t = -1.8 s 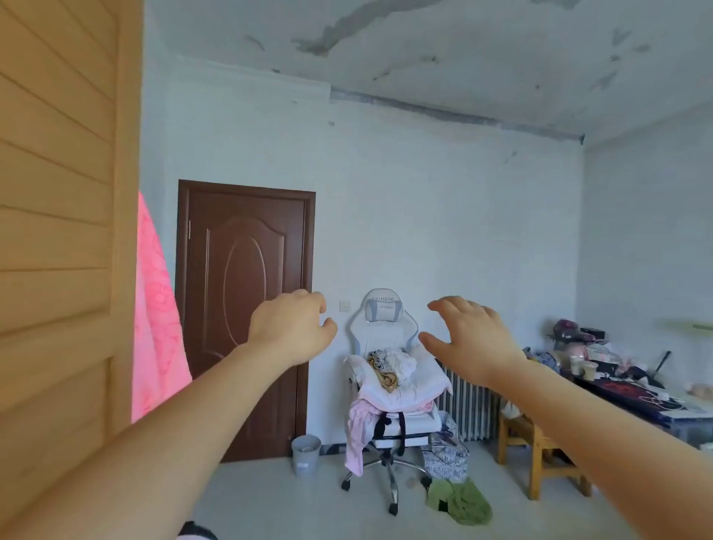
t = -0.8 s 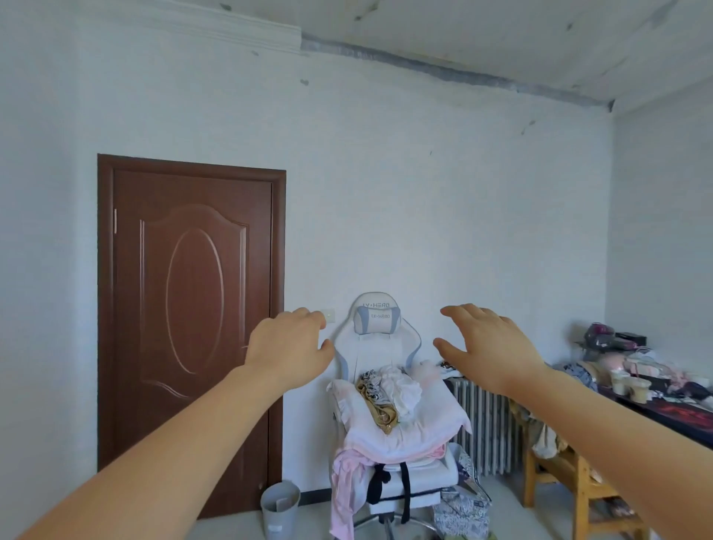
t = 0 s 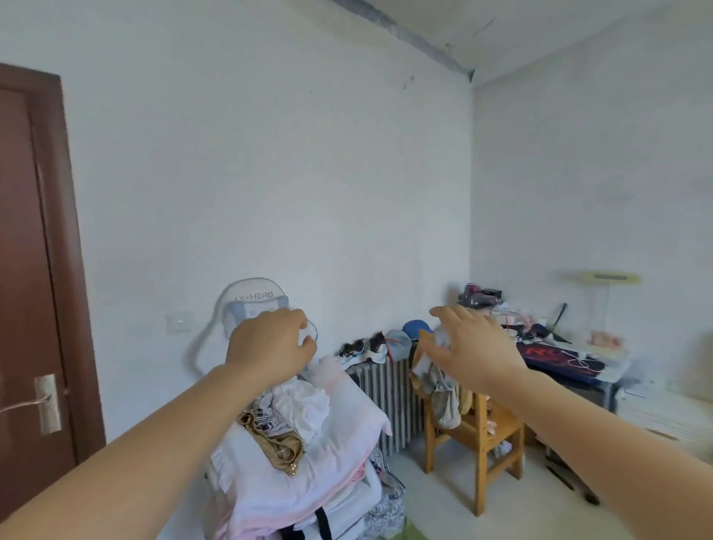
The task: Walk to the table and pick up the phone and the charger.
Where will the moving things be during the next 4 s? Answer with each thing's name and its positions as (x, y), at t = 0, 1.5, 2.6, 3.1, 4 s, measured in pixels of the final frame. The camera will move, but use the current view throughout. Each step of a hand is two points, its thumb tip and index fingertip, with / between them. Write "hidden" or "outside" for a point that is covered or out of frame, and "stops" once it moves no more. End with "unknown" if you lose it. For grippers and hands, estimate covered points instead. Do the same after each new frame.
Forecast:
left hand: (310, 329)/(306, 316) (564, 293)/(565, 288) (599, 293)/(597, 291) (586, 306)/(582, 306) (581, 346)/(567, 347)
right hand: (422, 334)/(430, 306) (601, 300)/(616, 294) (636, 299)/(644, 292) (614, 311)/(619, 308) (596, 351)/(598, 350)

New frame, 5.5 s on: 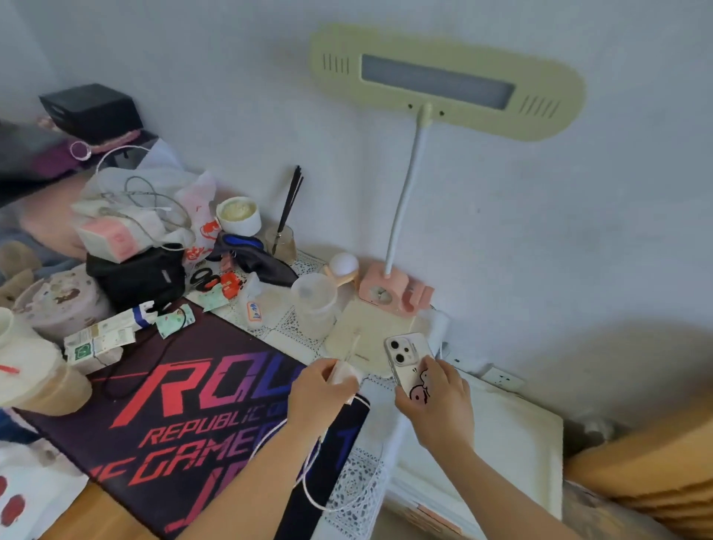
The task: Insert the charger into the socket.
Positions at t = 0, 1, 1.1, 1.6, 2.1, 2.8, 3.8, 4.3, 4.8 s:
smartphone in white cartoon case: (412, 367) (614, 434) (617, 438) (582, 450) (560, 440) (557, 440) (563, 433) (558, 435) (556, 437)
white charger with cable: (344, 376) (526, 393) (524, 404) (502, 417) (500, 400) (497, 394) (500, 390) (501, 388) (501, 384)
left hand: (354, 381)/(347, 368) (542, 398)/(538, 388) (541, 411)/(538, 402) (513, 416)/(510, 406) (514, 398)/(504, 388) (509, 396)/(500, 390) (509, 389)/(498, 393) (511, 386)/(500, 394) (508, 383)/(495, 389)
right hand: (396, 387)/(421, 362) (641, 425)/(592, 417) (643, 428)/(598, 421) (605, 441)/(569, 430) (580, 433)/(552, 420) (578, 434)/(550, 421) (584, 427)/(555, 414) (583, 429)/(551, 417) (580, 431)/(551, 421)

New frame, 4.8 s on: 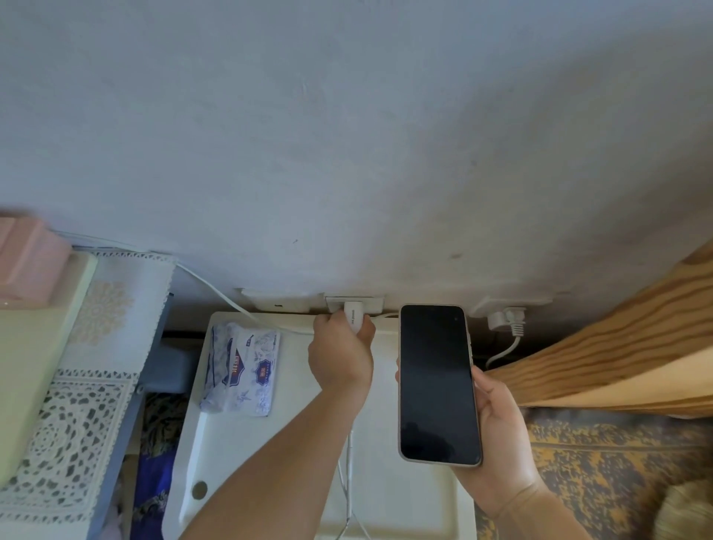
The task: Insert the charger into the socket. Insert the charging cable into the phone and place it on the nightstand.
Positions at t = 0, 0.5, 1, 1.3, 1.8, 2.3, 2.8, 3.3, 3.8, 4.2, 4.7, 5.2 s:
smartphone in white cartoon case: (439, 385) (443, 393) (448, 403) (447, 415) (456, 434) (477, 430) hidden hidden hidden hidden hidden hidden
white charger with cable: (354, 316) (355, 318) (354, 321) (353, 328) (360, 408) (321, 449) hidden hidden hidden hidden hidden hidden
left hand: (361, 313)/(349, 327) (370, 316)/(350, 331) (370, 320)/(347, 332) (358, 404)/(347, 401) (359, 415)/(360, 419) (332, 482)/(347, 472) unknown
right hand: (472, 366)/(428, 360) (478, 376)/(432, 368) (483, 388)/(434, 373) (485, 399)/(438, 383) (490, 416)/(444, 397) (545, 413)/(467, 385) unknown

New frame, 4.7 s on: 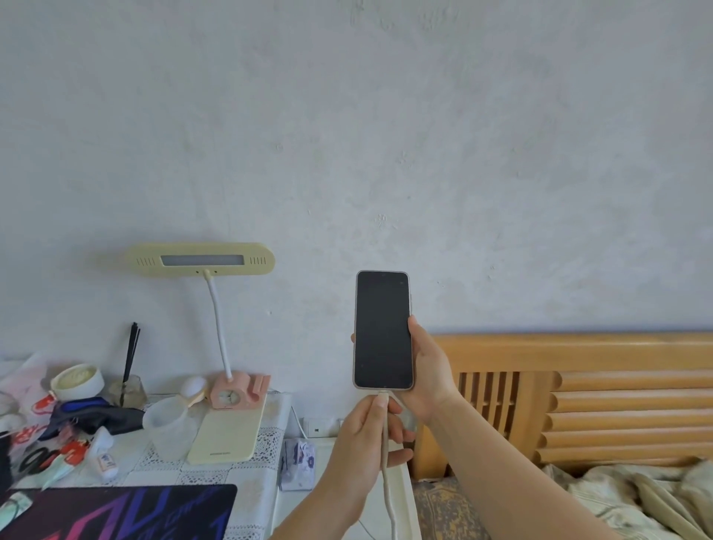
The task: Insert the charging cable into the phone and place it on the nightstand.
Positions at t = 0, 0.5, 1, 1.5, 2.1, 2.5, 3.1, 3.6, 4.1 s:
smartphone in white cartoon case: (383, 330) (378, 336) (385, 334) (385, 332) (382, 332) (384, 335) (384, 335) (377, 337) (362, 348)
white charger with cable: (384, 421) (376, 429) (381, 427) (383, 424) (382, 425) (383, 429) (382, 430) (375, 433) (357, 443)
left hand: (379, 394)/(402, 411) (373, 401)/(393, 417) (379, 398)/(399, 414) (383, 395)/(402, 413) (381, 396)/(401, 414) (382, 401)/(402, 419) (381, 401)/(402, 420) (374, 402)/(394, 420) (357, 414)/(377, 431)
right hand: (410, 320)/(378, 321) (406, 329)/(378, 328) (413, 328)/(383, 326) (410, 322)/(378, 317) (408, 322)/(373, 318) (409, 324)/(376, 322) (413, 325)/(380, 322) (407, 327)/(376, 328) (391, 337)/(362, 338)

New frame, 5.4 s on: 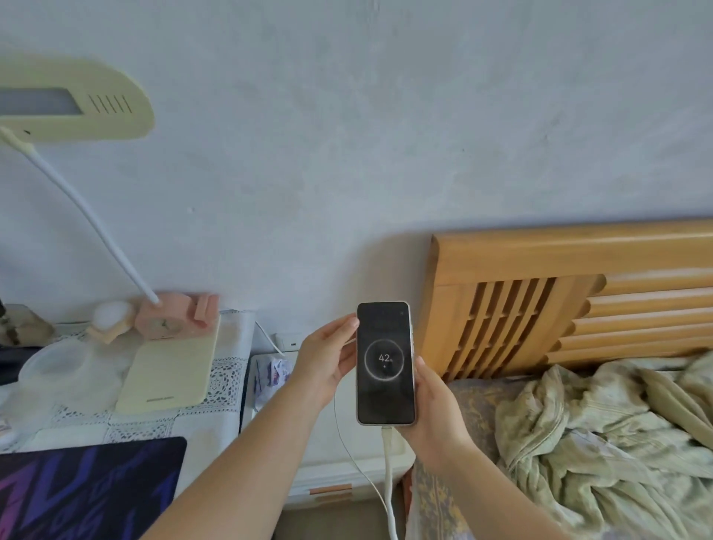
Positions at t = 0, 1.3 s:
smartphone in white cartoon case: (385, 363) (379, 388)
left hand: (358, 323)/(363, 316) (360, 370)/(360, 369)
right hand: (413, 360)/(389, 358) (401, 411)/(394, 410)

